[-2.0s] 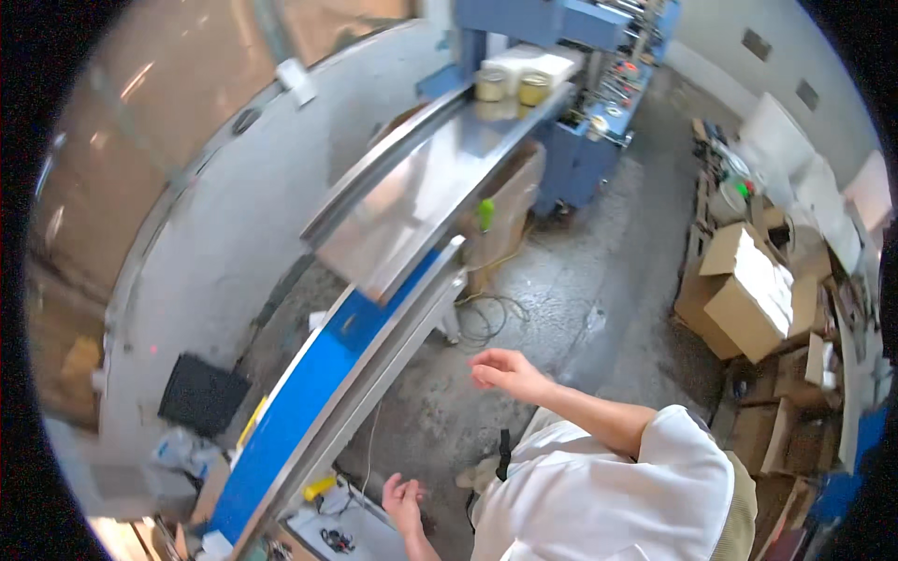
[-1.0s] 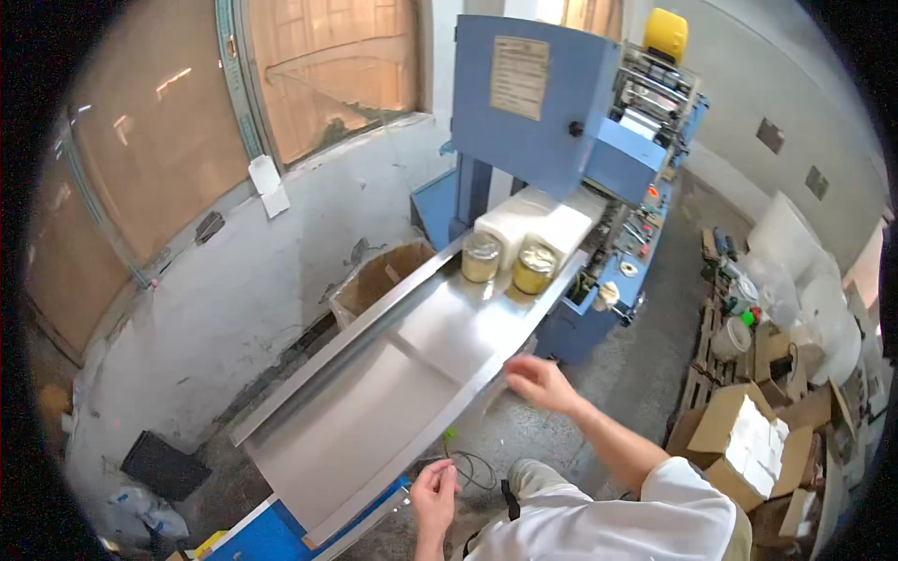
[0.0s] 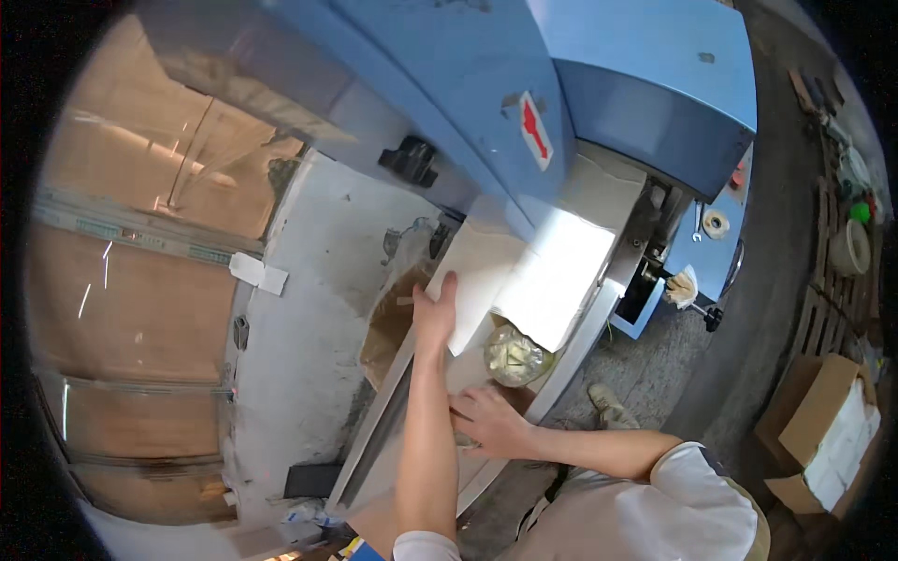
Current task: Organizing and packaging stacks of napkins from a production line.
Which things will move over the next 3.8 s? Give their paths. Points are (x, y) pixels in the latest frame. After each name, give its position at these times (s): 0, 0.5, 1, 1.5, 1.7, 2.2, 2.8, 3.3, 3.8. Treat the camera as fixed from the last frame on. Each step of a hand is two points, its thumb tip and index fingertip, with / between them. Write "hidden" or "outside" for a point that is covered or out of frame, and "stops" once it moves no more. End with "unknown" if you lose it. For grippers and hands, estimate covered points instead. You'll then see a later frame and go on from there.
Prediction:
tape-wrapped jar with dull top: (469, 417) (467, 421) (467, 348) (473, 295) stops
white napkin stack with gold logo: (460, 306) (458, 319) (381, 433) (434, 476) (424, 468) (414, 443) (436, 446) (428, 454) (360, 507)
left hand: (456, 275)/(424, 283) (442, 301)/(429, 297) (360, 456)/(355, 428) (417, 484)/(408, 465) (400, 458)/(401, 446) (362, 423)/(380, 418) (408, 457)/(423, 444) (398, 437)/(417, 416) (346, 473)/(356, 454)
right hand: (474, 449)/(451, 415) (474, 450)/(452, 414) (469, 364)/(453, 332) (420, 447)/(427, 419) (422, 437)/(427, 429) (418, 412)/(408, 420) (452, 393)/(456, 384) (392, 431)/(406, 405) (332, 471)/(355, 452)

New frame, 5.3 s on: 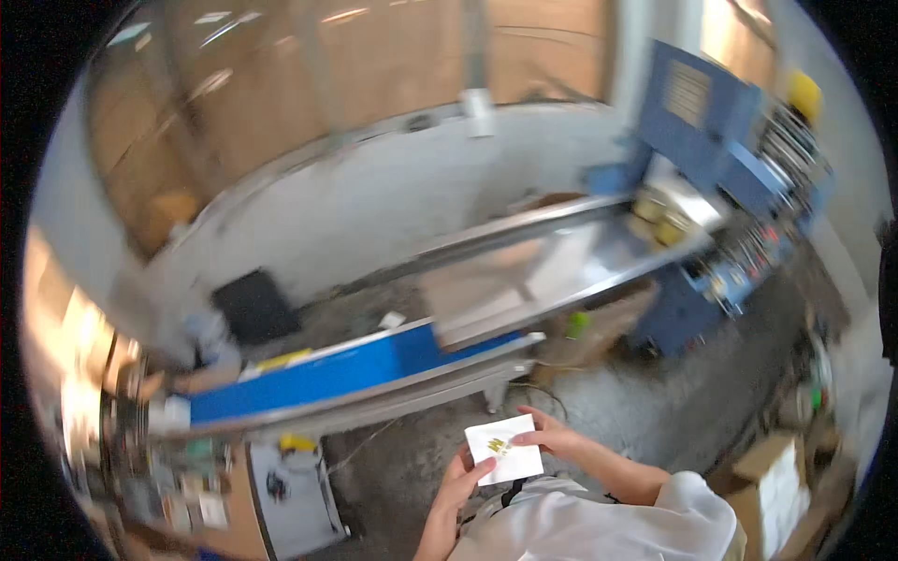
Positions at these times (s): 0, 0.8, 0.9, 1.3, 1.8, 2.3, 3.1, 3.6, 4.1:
white napkin stack with gold logo: (504, 449) (189, 394) (182, 402) (194, 413) (197, 406) stops
left hand: (494, 459)/(483, 439) outside outside (306, 555)/(319, 556) (315, 557)/(323, 560) (326, 513)/(329, 514) (338, 551)/(346, 552) outside (278, 540)/(292, 546)
right hand: (517, 442)/(520, 413) (197, 385)/(207, 374) (189, 395)/(201, 386) (199, 408)/(216, 400) (211, 392)/(216, 394) (338, 404)/(342, 407) (264, 428)/(268, 433) (166, 401)/(182, 407) (182, 402)/(196, 409)

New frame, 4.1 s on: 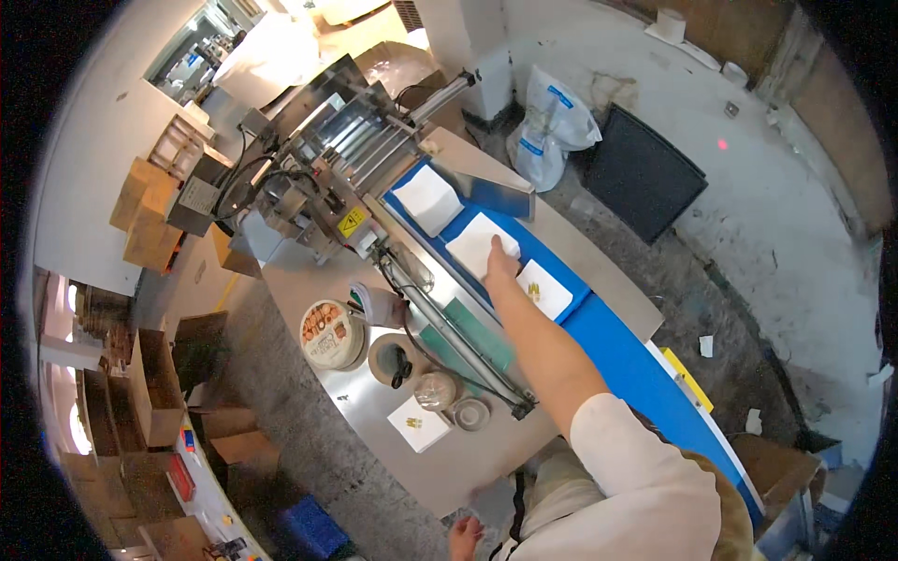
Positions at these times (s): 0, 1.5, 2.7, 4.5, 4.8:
left hand: (477, 519)/(475, 518) outside/(535, 547) outside unknown
right hand: (500, 233)/(506, 251) (691, 522)/(686, 513) outside unknown

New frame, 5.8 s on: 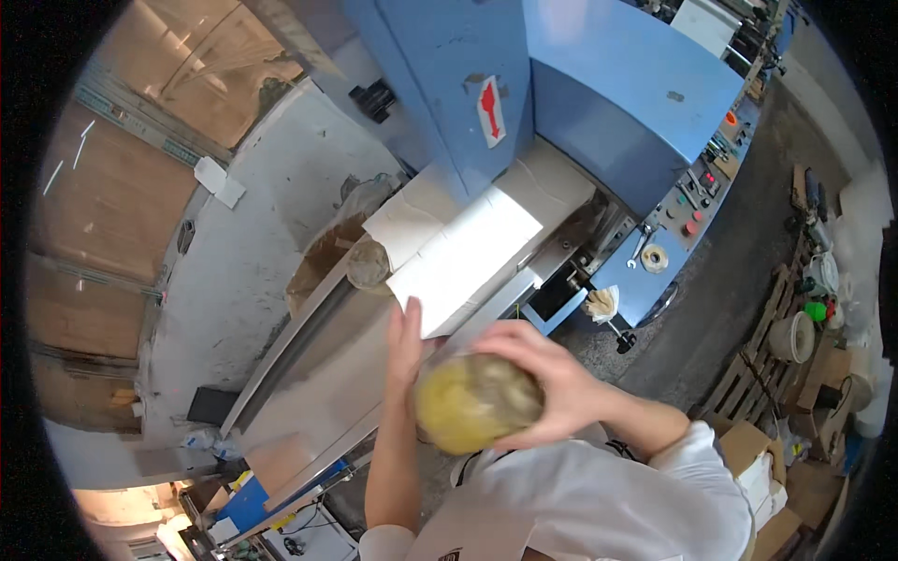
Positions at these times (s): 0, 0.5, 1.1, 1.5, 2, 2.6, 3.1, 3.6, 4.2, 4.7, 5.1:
yellow jar with shiny top: (477, 403) (589, 355) (434, 336) (437, 298) stops
white napkin stack: (425, 304) (467, 267) (350, 366) (281, 408) (279, 413) (258, 406) (257, 400) (263, 394) (245, 439) stops
thin napkin stack with gold logo: hidden hidden hidden hidden hidden hidden (347, 337) (357, 343) (360, 343) (350, 358) (357, 345)
left hand: (418, 301)/(422, 292) (460, 274)/(434, 259) (348, 383)/(347, 364) (346, 380)/(334, 366) (335, 357)/(344, 341) (316, 355)/(321, 334) (331, 350)/(334, 332) (320, 357)/(319, 342) (309, 409)/(295, 392) (348, 366)/(353, 355) (344, 372)/(349, 363)
right hand: (504, 442)/(480, 344) (592, 378)/(615, 317) (447, 366)/(441, 293) (412, 335)/(403, 291) (341, 322)/(350, 334) (326, 304)/(330, 315) (332, 311)/(334, 323) (358, 341)/(356, 329) (365, 342)/(361, 330) (355, 334)/(368, 325) (347, 351)/(366, 323)

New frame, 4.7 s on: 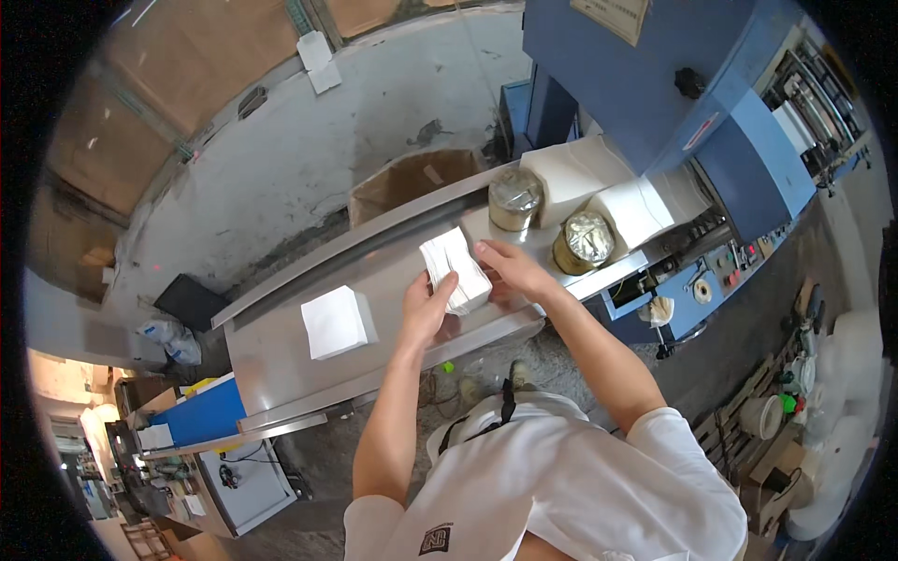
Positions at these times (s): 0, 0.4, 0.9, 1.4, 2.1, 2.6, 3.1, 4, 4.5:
thin napkin stack with gold logo: (456, 269) (471, 258) (482, 266) (482, 258) (464, 267) (484, 268) (511, 246) (541, 242) (535, 247)
small bundle of white napkins: hidden (439, 276) (366, 171) hidden hidden hidden hidden hidden hidden
few loose white napkins: hidden hidden hidden hidden hidden hidden (440, 255) (439, 248) (414, 188)
left hand: (457, 275)/(455, 268) (438, 282)/(442, 276) (341, 186)/(351, 180) (452, 249)/(469, 250) (450, 266)/(446, 250) (455, 270)/(468, 263) (442, 255)/(452, 248) (424, 259)/(428, 241) (463, 244)/(456, 237)
right hand: (484, 243)/(481, 245) (468, 258)/(481, 241) (499, 263)/(498, 252) (514, 245)/(498, 236) (511, 246)/(490, 247) (500, 265)/(497, 266) (542, 235)/(524, 231) (576, 232)/(558, 228) (560, 239)/(546, 242)

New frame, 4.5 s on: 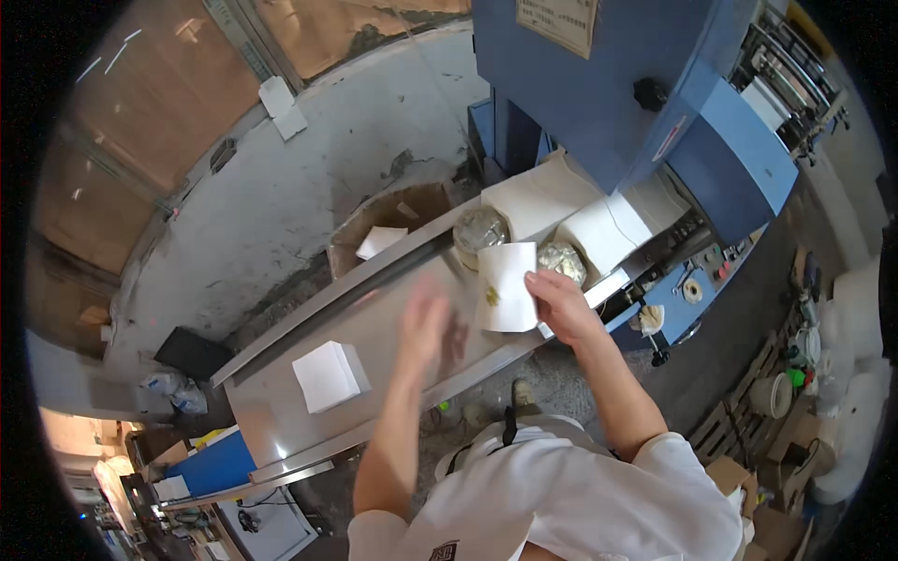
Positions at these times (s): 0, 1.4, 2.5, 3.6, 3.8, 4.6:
tape-wrapped jar with dull top: (480, 234) (480, 234) (478, 235) (488, 317) (478, 318) (516, 226)
thin napkin stack with gold logo: (507, 288) (478, 319) hidden hidden hidden hidden
white napkin stack: hidden hidden (508, 210) (507, 227) (491, 229) (438, 320)
left hand: (436, 293)/(430, 283) (490, 337)/(490, 324) (420, 237)/(414, 229) (513, 195)/(489, 191) (467, 206)/(469, 204) (422, 314)/(396, 285)
right hand: (531, 277)/(518, 280) (500, 311)/(492, 285) (465, 256)/(457, 214) (460, 350)/(456, 300) (458, 348)/(452, 300) (472, 301)/(471, 295)

